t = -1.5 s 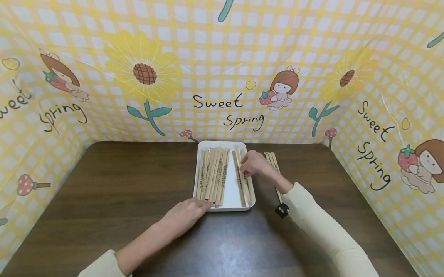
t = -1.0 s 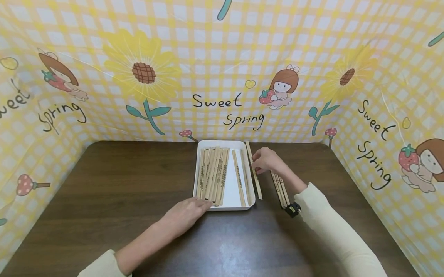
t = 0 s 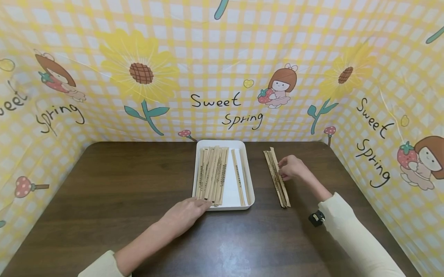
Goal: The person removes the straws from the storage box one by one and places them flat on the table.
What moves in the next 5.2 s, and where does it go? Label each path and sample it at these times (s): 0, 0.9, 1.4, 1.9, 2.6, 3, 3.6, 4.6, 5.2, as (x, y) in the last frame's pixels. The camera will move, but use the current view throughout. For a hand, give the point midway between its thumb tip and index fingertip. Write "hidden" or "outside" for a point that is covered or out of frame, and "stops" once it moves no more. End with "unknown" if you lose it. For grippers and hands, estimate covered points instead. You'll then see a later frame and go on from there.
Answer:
right hand: (270, 169) (273, 170) (272, 171) (271, 167) (241, 161) (231, 163) (227, 166) (226, 173) (225, 168)

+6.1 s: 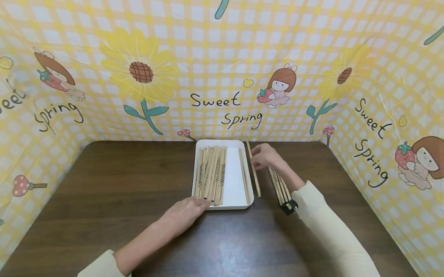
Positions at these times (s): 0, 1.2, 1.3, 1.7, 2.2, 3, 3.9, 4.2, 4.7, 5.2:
paper-wrapped straw: (254, 168) (282, 175) (282, 175) (283, 177) (283, 178) (283, 178) hidden hidden (283, 177) (283, 177)
right hand: (244, 156) (271, 166) (271, 166) (272, 168) (272, 168) (272, 165) (238, 159) (233, 160) (223, 166) (219, 168)

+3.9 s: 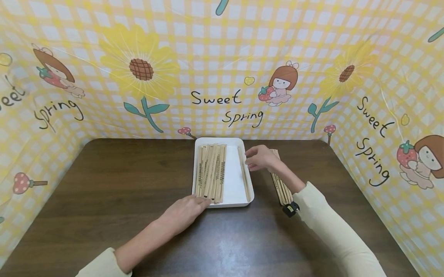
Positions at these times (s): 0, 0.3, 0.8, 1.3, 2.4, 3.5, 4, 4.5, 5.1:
paper-wrapped straw: (223, 172) (223, 172) (223, 172) (223, 172) (222, 172) (226, 172) (231, 167) (250, 161) (276, 165)
right hand: (239, 158) (233, 158) (223, 164) (219, 166) (219, 168) (218, 170) (224, 163) (241, 156) (267, 161)

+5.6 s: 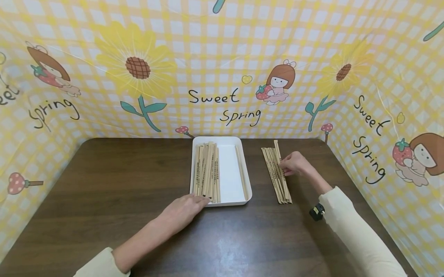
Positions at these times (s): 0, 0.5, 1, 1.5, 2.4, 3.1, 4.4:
right hand: (272, 165) (274, 168) (274, 169) (274, 167) (240, 158) (221, 161) (213, 166)

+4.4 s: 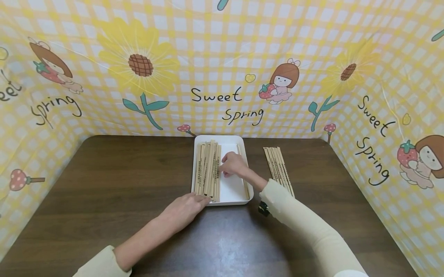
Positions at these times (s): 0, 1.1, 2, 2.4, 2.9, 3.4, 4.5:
paper-wrapped straw: (219, 170) (223, 172) (235, 165) (252, 161) (275, 165) (288, 170) (290, 174)
right hand: (215, 165) (215, 170) (224, 157) (240, 152) (265, 157) (275, 162) (279, 167)

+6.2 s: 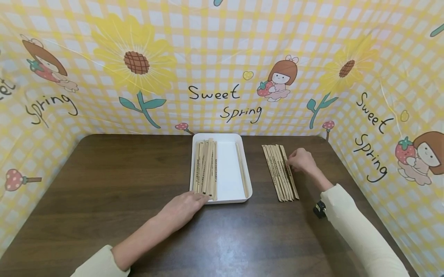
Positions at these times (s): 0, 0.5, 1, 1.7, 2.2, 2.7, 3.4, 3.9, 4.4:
paper-wrapped straw: (215, 169) (215, 169) (215, 169) (215, 169) (215, 169) (218, 170) (222, 170) (228, 168) (249, 159)
right hand: (279, 161) (256, 153) (228, 152) (212, 163) (210, 165) (212, 165) (215, 167) (221, 164) (240, 154)

